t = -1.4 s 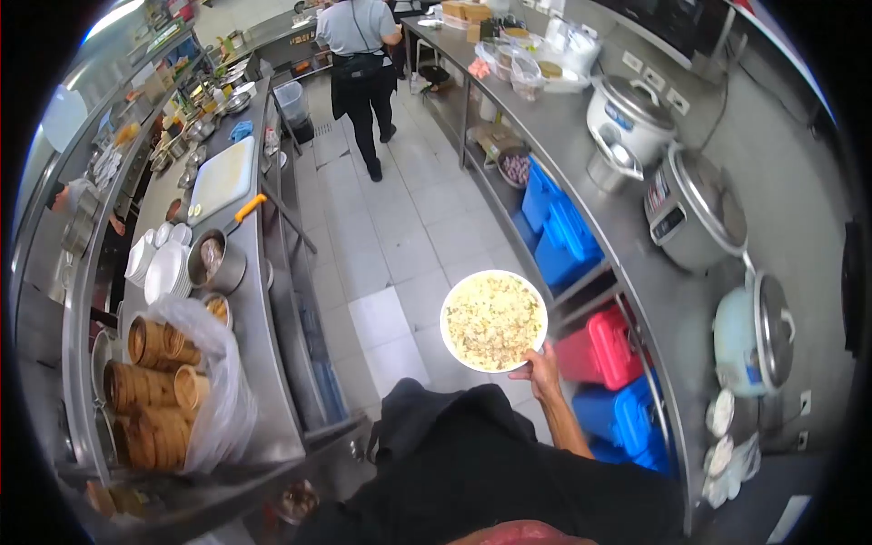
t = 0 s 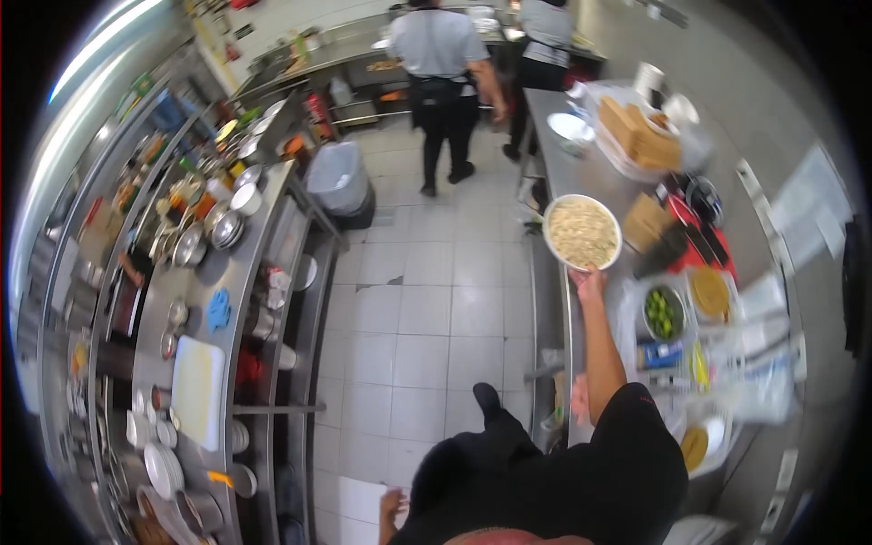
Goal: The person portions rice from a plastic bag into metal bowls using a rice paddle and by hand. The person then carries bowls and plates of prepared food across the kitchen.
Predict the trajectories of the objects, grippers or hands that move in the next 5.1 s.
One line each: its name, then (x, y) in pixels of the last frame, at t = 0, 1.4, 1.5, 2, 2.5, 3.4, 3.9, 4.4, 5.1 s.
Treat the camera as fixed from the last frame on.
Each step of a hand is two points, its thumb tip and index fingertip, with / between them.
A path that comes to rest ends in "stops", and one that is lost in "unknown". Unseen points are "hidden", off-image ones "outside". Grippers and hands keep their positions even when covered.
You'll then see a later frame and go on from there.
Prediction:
left hand: (399, 485)/(402, 486) outside outside outside outside outside unknown
right hand: (586, 262)/(589, 252) (381, 509)/(383, 502) (374, 526)/(375, 521) outside outside unknown

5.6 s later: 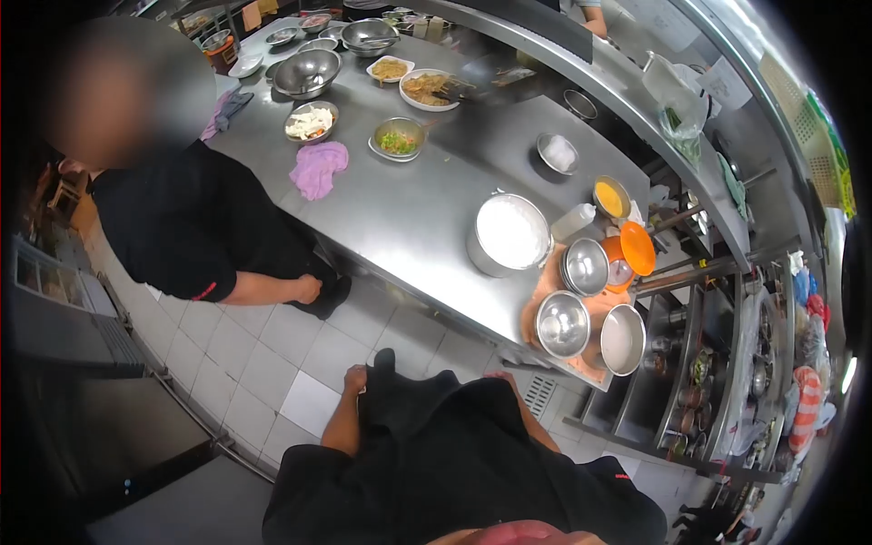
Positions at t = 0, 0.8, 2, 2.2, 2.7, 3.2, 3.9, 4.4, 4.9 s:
large round white bowl of noodles: (431, 90) (431, 90) (431, 90) (431, 90) (431, 90) (430, 89) (466, 102) (454, 118) (450, 110)
left hand: (363, 361)/(366, 365) (371, 341)/(371, 347) (373, 334)/(375, 335) (398, 311)/(399, 318) (418, 121)/(423, 123) (380, 120)/(386, 123) (375, 64)/(386, 73) (388, 83)/(391, 94) (380, 92)/(380, 98)
right hand: (489, 371)/(482, 370) (486, 379)/(480, 375) (484, 366)/(478, 363) (484, 363)/(480, 360) (472, 222)/(465, 217) (442, 101)/(440, 106) (482, 121)/(483, 120) (470, 138)/(478, 137) (454, 122)/(457, 124)

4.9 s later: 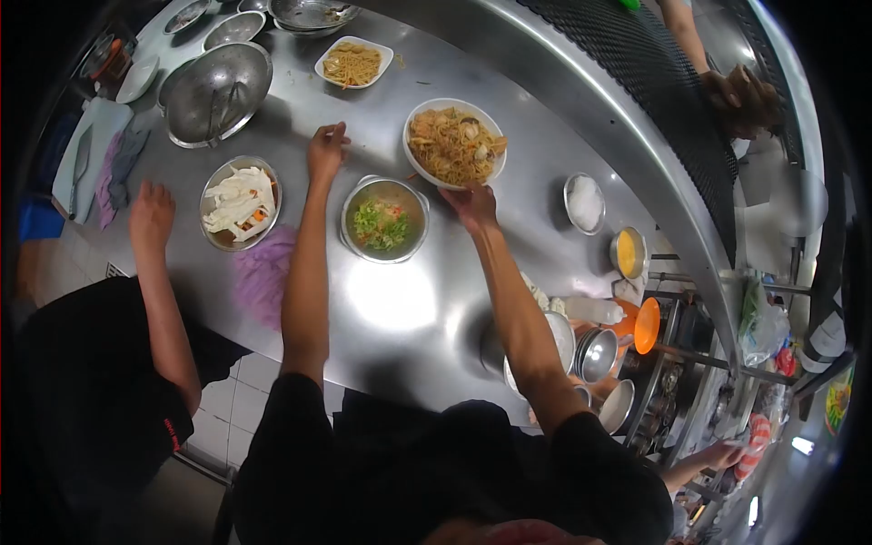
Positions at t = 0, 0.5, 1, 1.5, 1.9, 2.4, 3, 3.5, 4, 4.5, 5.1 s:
large round white bowl of noodles: (455, 144) (429, 116) stops
left hand: (343, 121)/(342, 126) (313, 299)/(304, 294) (301, 299)/(280, 289) (299, 300)/(286, 295) (369, 359)/(348, 351) (374, 358)/(359, 349) stops
right hand: (467, 176)/(466, 171) (451, 248)/(447, 239) (471, 324)/(466, 311) (542, 397)/(535, 388) (630, 407)/(629, 404) (603, 401)/(602, 400) (618, 404)/(617, 406) (618, 404)/(617, 406) (615, 402)/(614, 403) (622, 407)/(621, 407) (625, 409)/(624, 407)

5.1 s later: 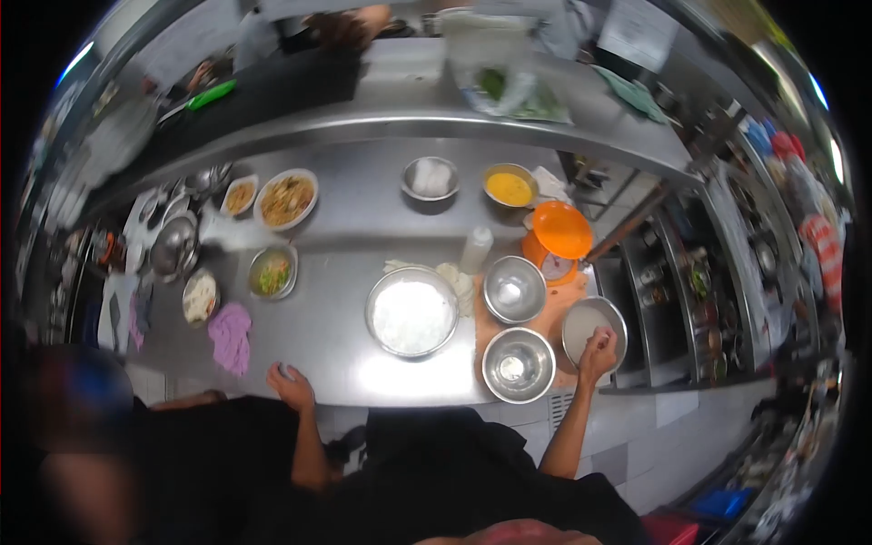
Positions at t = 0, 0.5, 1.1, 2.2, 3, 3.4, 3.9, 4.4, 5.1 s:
large round white bowl of noodles: (286, 199) (286, 199) (286, 199) (286, 199) (286, 199) (286, 201) (320, 228) (330, 237) (381, 271)
small square white dish of noodles: (240, 196) (240, 196) (240, 196) (240, 196) (240, 196) (240, 196) (227, 191) (214, 185) (401, 178)
left hand: (289, 365)/(277, 361) (288, 366)/(276, 360) (289, 366)/(278, 362) (285, 364)/(277, 360) (245, 346)/(238, 343) (213, 255)/(213, 253) (234, 206)/(232, 207) (212, 189)/(217, 189) (387, 150)/(403, 153)
right hand: (600, 326)/(601, 326) (606, 328)/(604, 325) (602, 332)/(593, 335) (605, 333)/(597, 338) (296, 214)/(306, 217) (295, 210)/(299, 210) (339, 247)/(351, 232) (320, 290)/(355, 288) (351, 294)/(365, 311)

